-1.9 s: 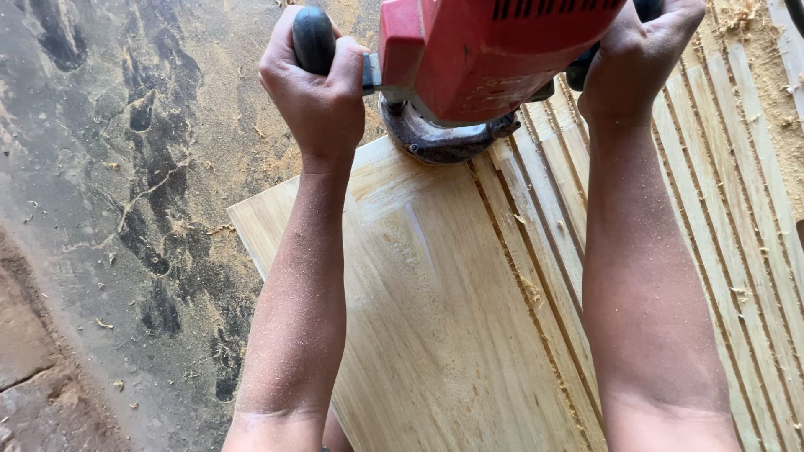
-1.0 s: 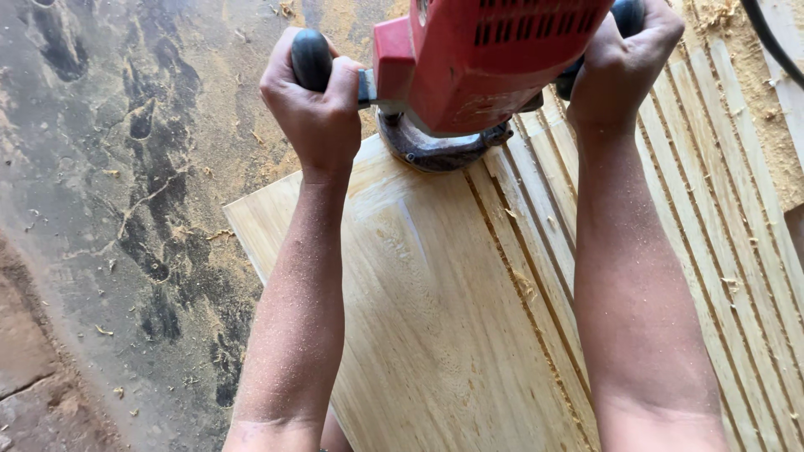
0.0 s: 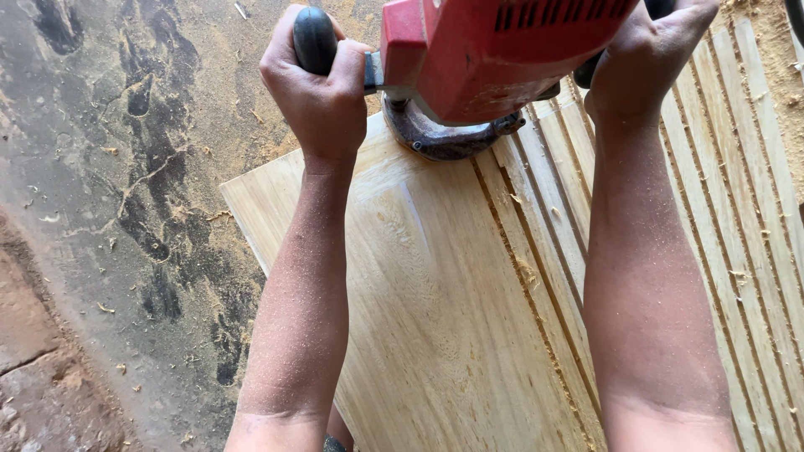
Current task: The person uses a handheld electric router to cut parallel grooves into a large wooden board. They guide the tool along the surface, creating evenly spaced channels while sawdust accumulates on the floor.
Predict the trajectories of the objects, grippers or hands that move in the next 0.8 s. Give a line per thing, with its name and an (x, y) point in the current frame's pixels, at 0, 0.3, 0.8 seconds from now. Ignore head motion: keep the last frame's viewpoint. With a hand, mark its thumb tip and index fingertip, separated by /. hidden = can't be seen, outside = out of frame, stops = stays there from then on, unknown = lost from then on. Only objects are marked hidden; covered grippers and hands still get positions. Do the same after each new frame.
left hand: (346, 41)/(336, 55) (349, 48)/(338, 62) (355, 57)/(344, 71)
right hand: outside (635, 7)/(656, 5) (627, 8)/(629, 32)

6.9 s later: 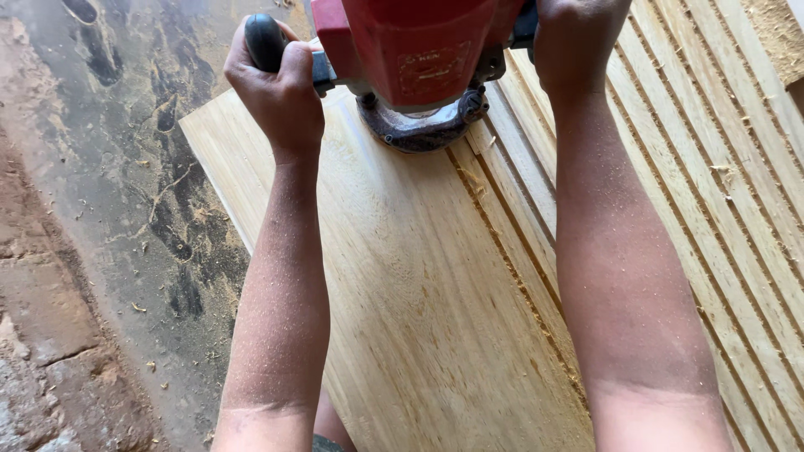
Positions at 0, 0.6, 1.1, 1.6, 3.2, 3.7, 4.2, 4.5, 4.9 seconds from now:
red electric router: (421, 60) (423, 71) (432, 66) (440, 57) (423, 99) (443, 108) (446, 86) (452, 83) (453, 70)
left hand: (294, 46)/(292, 56) (295, 51)/(293, 64) (306, 66)/(304, 77) (310, 58)/(304, 69) (308, 85)/(303, 105) (326, 81)/(315, 112) (316, 78)/(309, 104) (318, 79)/(311, 89) (320, 76)/(314, 86)

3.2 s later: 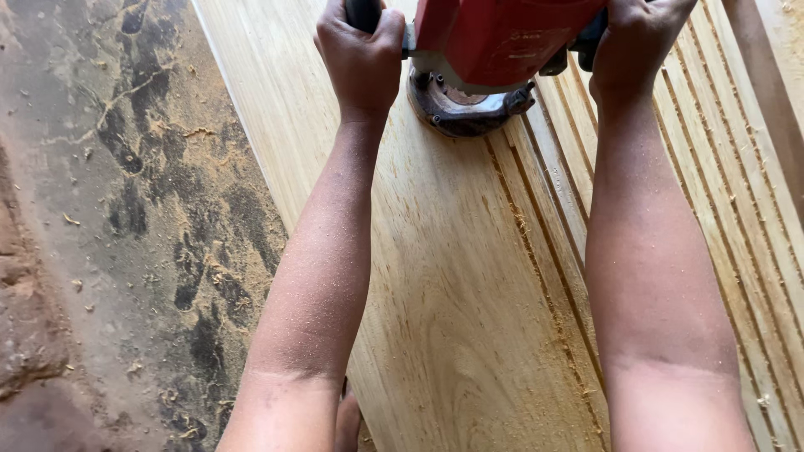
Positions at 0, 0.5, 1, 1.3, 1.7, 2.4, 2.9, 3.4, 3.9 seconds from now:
red electric router: (487, 48) (498, 61) (505, 41) (508, 41) (514, 29) (515, 27) (514, 23) (519, 21) (519, 28)
left hand: (388, 10)/(379, 27) (402, 11)/(384, 38) (394, 5)/(381, 29) (396, 6)/(388, 14) (398, 4)/(391, 12) (398, 1)/(393, 10) (399, 5)/(393, 13) stops

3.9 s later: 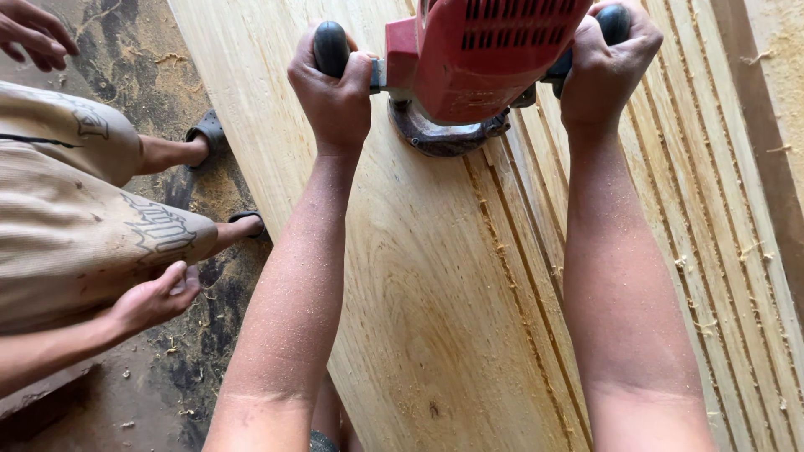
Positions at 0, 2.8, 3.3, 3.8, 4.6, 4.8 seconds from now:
red electric router: (475, 70) hidden hidden (463, 84) (477, 82) (479, 81)

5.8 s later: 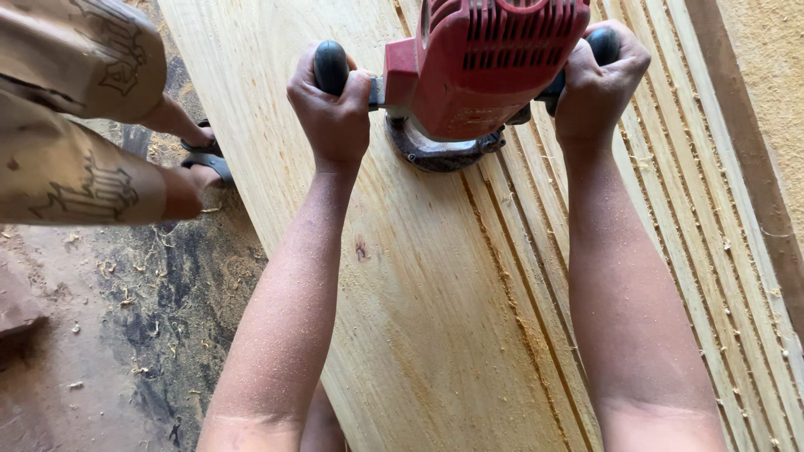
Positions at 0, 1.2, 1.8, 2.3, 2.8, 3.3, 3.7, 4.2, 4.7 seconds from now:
red electric router: (470, 83) (455, 58) outside outside (482, 23) stops
left hand: (354, 73)/(348, 81) (339, 39)/(338, 44) outside outside/(359, 1) (367, 16)/(368, 19) (369, 27)/(370, 31) (373, 24)/(372, 27) stops
right hand: (576, 39)/(572, 58) (569, 10)/(565, 29) outside outside outside/(579, 7) (574, 1)/(573, 6) (575, 7)/(572, 16) (569, 7)/(569, 14) (565, 2)/(566, 11)

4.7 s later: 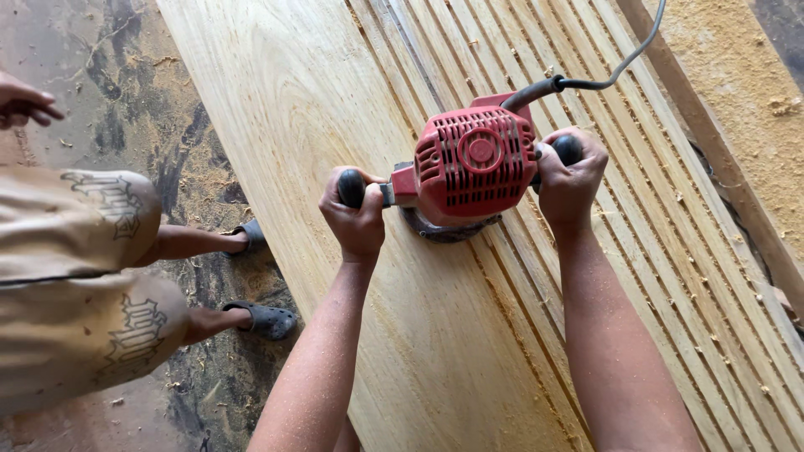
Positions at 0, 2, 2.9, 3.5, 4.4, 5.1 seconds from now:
red electric router: (465, 173) (451, 188) (470, 187) (472, 181) (474, 180) (480, 180)
left hand: (370, 186)/(372, 187) (365, 175)/(358, 177) (380, 205)/(378, 208) stops

